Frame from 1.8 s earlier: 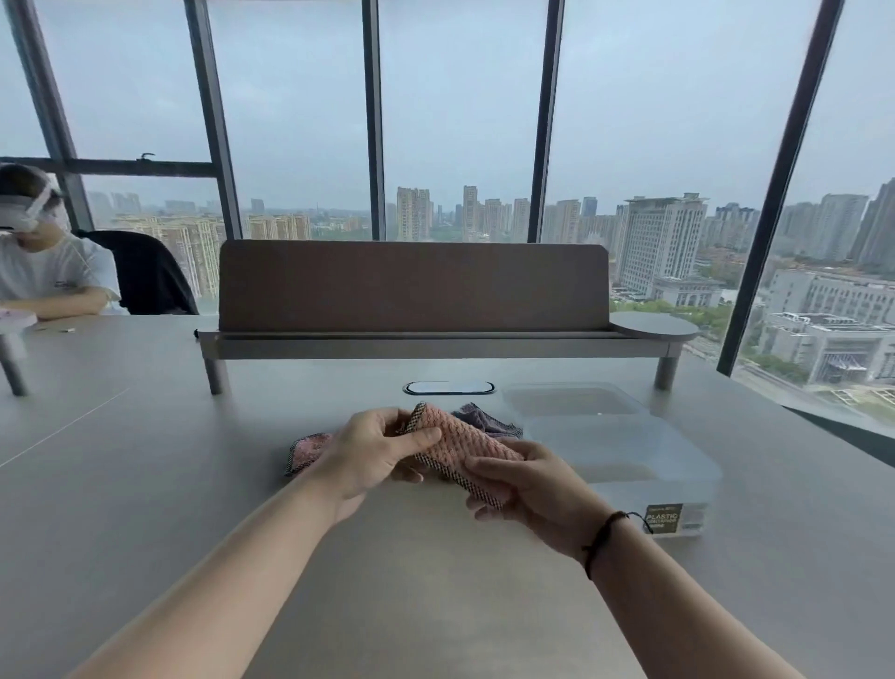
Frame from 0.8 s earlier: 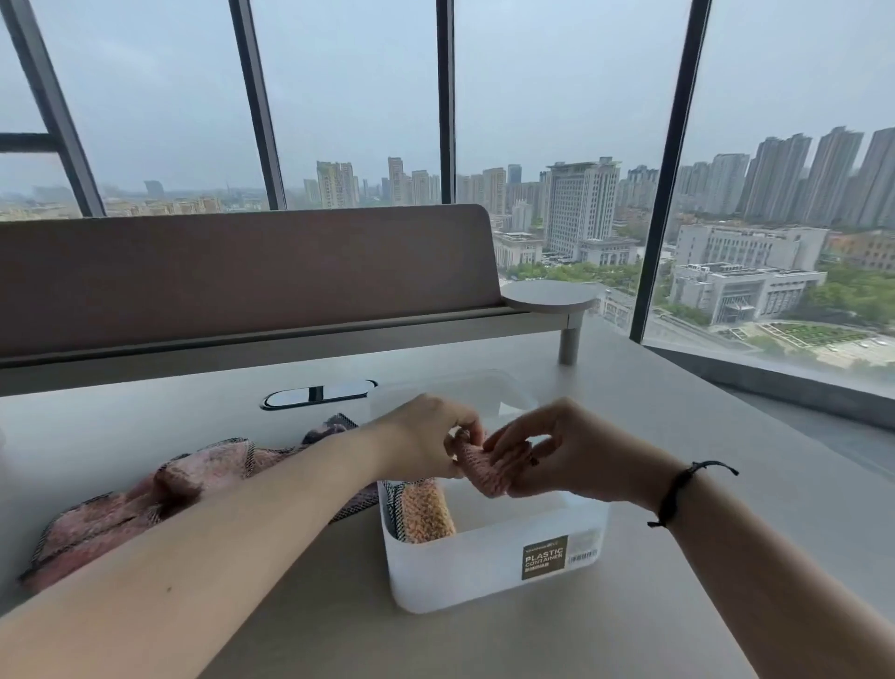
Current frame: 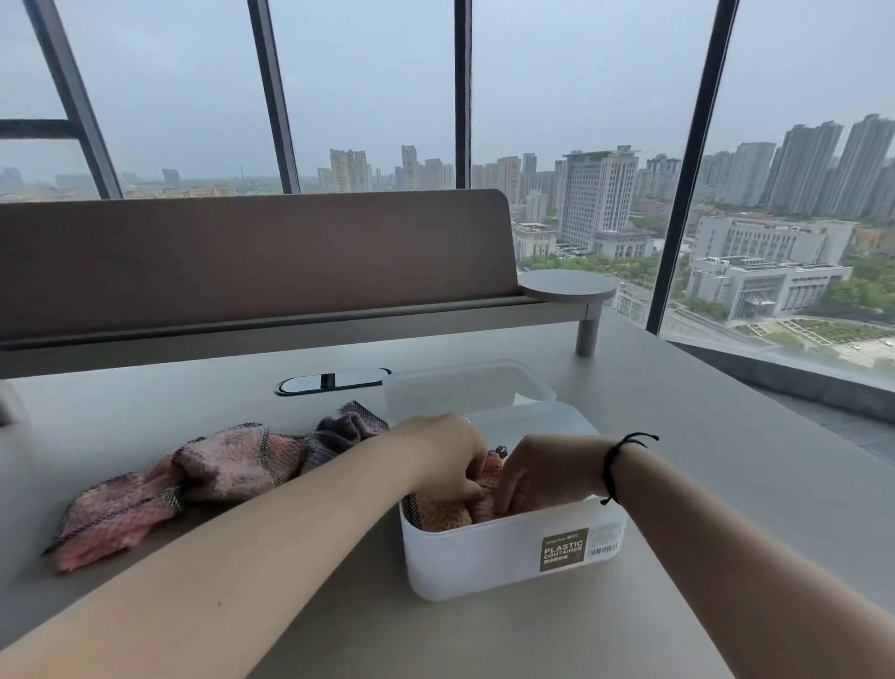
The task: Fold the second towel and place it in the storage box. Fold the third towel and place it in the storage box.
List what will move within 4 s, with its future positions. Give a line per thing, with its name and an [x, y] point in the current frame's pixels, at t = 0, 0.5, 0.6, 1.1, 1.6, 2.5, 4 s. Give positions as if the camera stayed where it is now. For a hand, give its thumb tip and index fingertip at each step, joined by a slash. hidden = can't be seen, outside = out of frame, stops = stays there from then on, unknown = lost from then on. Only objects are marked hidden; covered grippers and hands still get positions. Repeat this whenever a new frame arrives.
purple towel: [343, 431] [343, 431] [343, 431] [300, 461] [156, 539] outside outside
left hand: [483, 484]/[470, 478] [427, 398]/[436, 406] [368, 392]/[382, 399] [264, 515]/[267, 518] [139, 440]/[130, 445] [87, 551]/[83, 541] outside
right hand: [522, 509]/[499, 518] [422, 426]/[443, 430] [365, 413]/[379, 417] [275, 509]/[290, 524] [306, 460]/[284, 464] [274, 527]/[283, 542] outside

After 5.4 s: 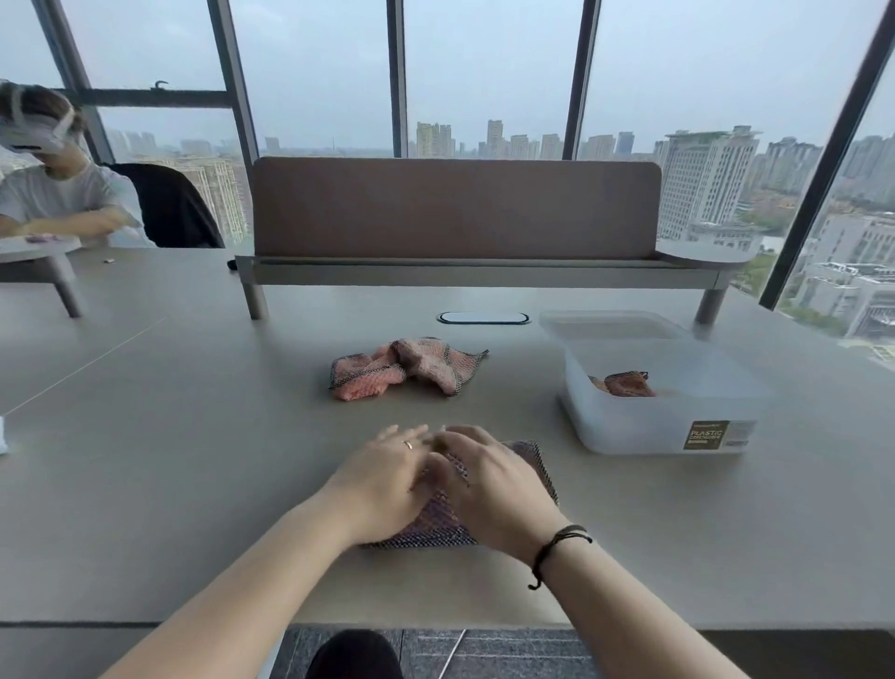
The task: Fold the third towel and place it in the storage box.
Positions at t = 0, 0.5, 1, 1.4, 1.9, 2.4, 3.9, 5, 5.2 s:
purple towel: [441, 515] [445, 482] [445, 476] [465, 489] [469, 481] [471, 476] [462, 445] [452, 442] [453, 439]
left hand: [438, 469]/[453, 433] [445, 488]/[447, 432] [440, 473]/[414, 439] [429, 484]/[421, 497] [427, 462]/[432, 443] [432, 557]/[451, 523] [431, 405]/[422, 417] [435, 442]/[428, 407] [434, 442]/[418, 405]
right hand: [433, 453]/[433, 445] [444, 477]/[476, 429] [442, 484]/[476, 478] [454, 467]/[472, 430] [468, 456]/[471, 423] [517, 478]/[494, 476] [478, 410]/[491, 395] [442, 469]/[446, 407] [467, 475]/[465, 439]

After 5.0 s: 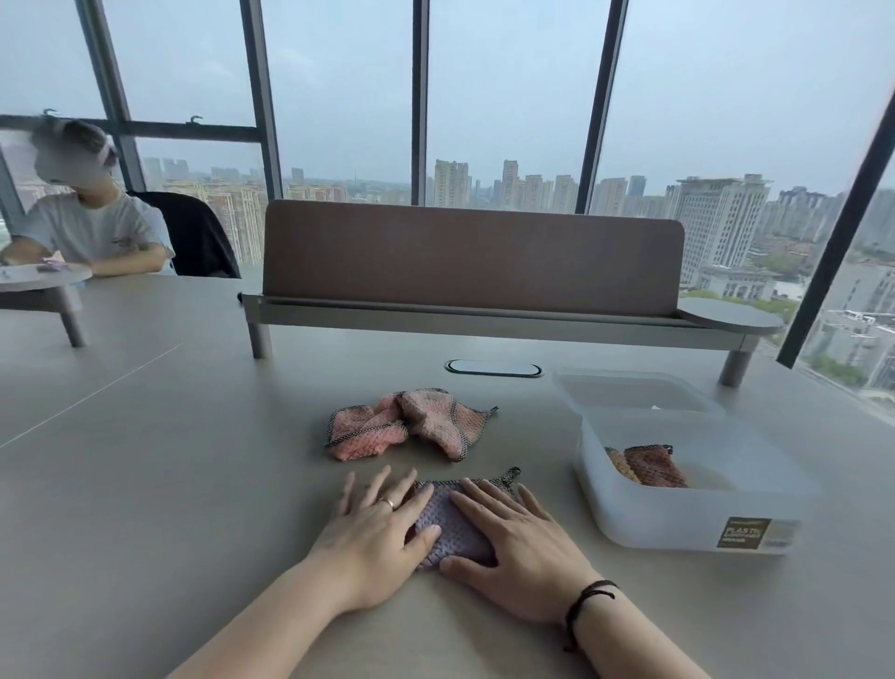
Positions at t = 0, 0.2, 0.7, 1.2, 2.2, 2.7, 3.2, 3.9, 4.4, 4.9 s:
purple towel: [454, 524] [455, 521] [455, 511] [456, 497] [443, 509] [444, 507] [468, 517] [602, 425] [725, 455] [707, 476]
left hand: [435, 522]/[430, 477] [434, 525]/[419, 475] [440, 527]/[435, 528] [428, 479]/[416, 490] [434, 498]/[448, 466] [437, 516]/[447, 467] [439, 497]/[437, 511] [602, 431]/[607, 414] [693, 450]/[690, 428] [695, 500]/[669, 471]
right hand: [441, 564]/[450, 480] [469, 570]/[468, 521] [463, 565]/[482, 529] [473, 487]/[491, 493] [428, 512]/[433, 465] [433, 518]/[445, 466] [495, 526]/[489, 513] [619, 409]/[640, 378] [748, 444]/[711, 439] [726, 469]/[733, 484]

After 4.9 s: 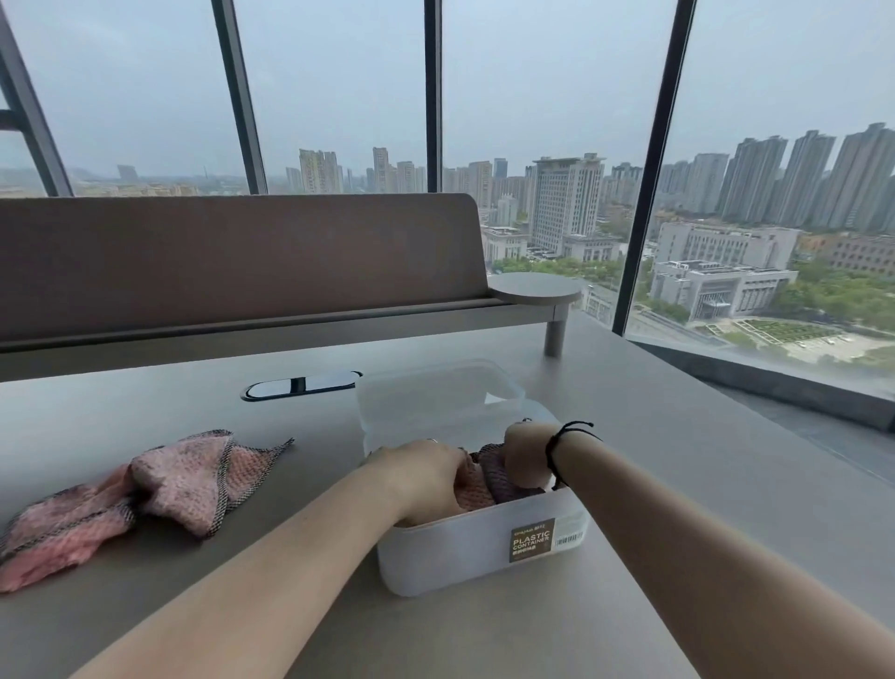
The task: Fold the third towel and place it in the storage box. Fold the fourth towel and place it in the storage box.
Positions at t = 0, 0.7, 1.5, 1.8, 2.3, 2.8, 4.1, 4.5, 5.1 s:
light pink towel: [200, 480] [200, 480] [190, 492] [187, 505] [166, 515] [185, 556] [204, 649] [207, 630] outside
left hand: [484, 516]/[467, 482] [435, 454]/[430, 447] [128, 601]/[137, 522] [103, 579]/[129, 538] [86, 566]/[97, 538] [26, 535]/[53, 528] [48, 563]/[54, 566] [55, 535]/[63, 527] outside
right hand: [524, 464]/[530, 480] [432, 424]/[426, 431] [141, 560]/[158, 562] [115, 595]/[68, 587] [109, 583]/[118, 572] [205, 518]/[189, 515] [262, 509]/[262, 524] [262, 487]/[256, 492] [263, 630]/[234, 632]

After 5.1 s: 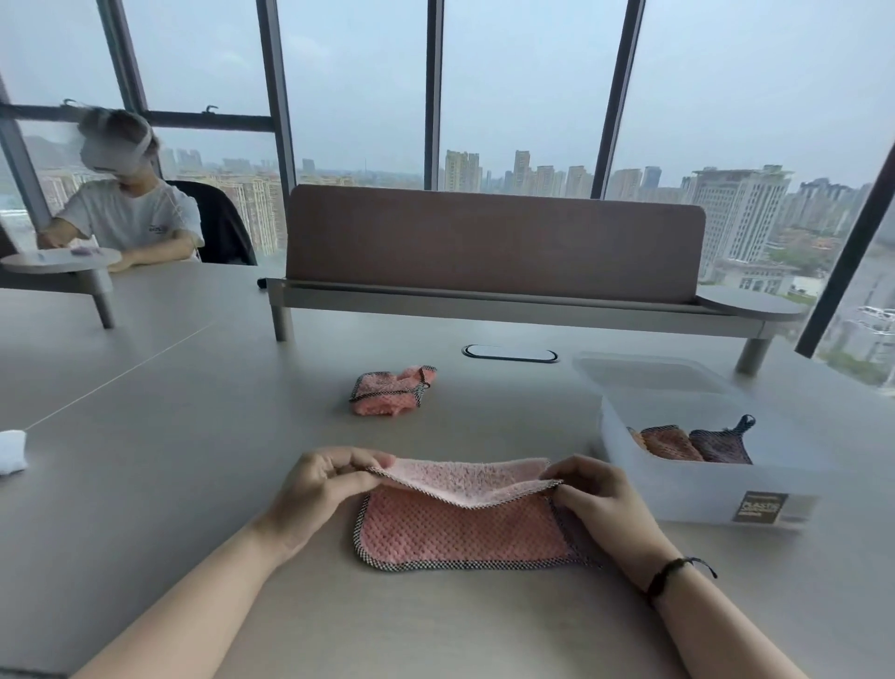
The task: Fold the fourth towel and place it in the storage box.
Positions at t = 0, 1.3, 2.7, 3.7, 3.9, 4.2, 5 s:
light pink towel: [468, 514] [455, 521] [462, 509] [494, 503] [495, 502] [495, 492] [488, 467]
left hand: [376, 481]/[391, 475] [417, 469]/[429, 453] [454, 485]/[433, 486] [438, 574]/[467, 560] [462, 589]/[475, 570] [461, 511]/[463, 525] [474, 423]/[456, 437]
right hand: [552, 497]/[540, 490] [495, 459]/[492, 460] [474, 497]/[504, 499] [537, 504]/[516, 497] [535, 541]/[509, 539] [491, 595]/[496, 530] [504, 433]/[521, 449]

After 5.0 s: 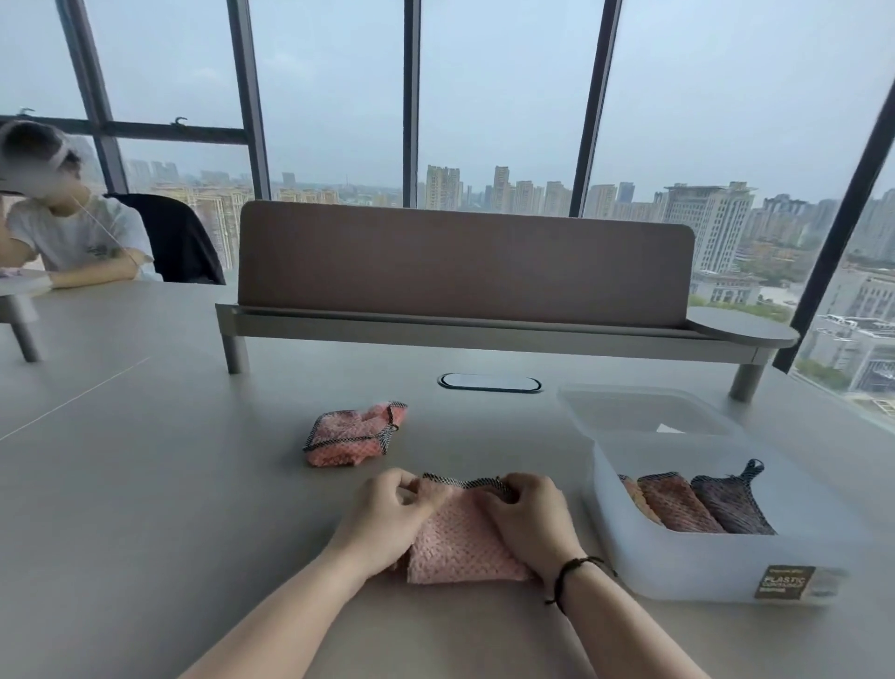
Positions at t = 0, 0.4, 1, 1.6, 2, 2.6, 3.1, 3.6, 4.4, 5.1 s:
light pink towel: [463, 533] [454, 538] [446, 539] [459, 544] [464, 529] [466, 518] [466, 516] [432, 505] [443, 514] [475, 561]
left hand: [446, 481]/[425, 497] [432, 504]/[418, 485] [441, 544]/[443, 485] [463, 574]/[455, 494] [459, 557]/[457, 563] [444, 509]/[430, 509] [452, 487]/[435, 494] [440, 486]/[430, 490] [432, 488]/[416, 493] [454, 502]/[458, 485]
right hand: [482, 489]/[502, 508] [471, 492]/[491, 475] [442, 538]/[445, 483] [492, 541]/[476, 499] [478, 554]/[473, 496] [491, 504]/[528, 526] [490, 499]/[501, 484] [437, 524]/[435, 496] [447, 517]/[448, 481] [449, 558]/[456, 523]

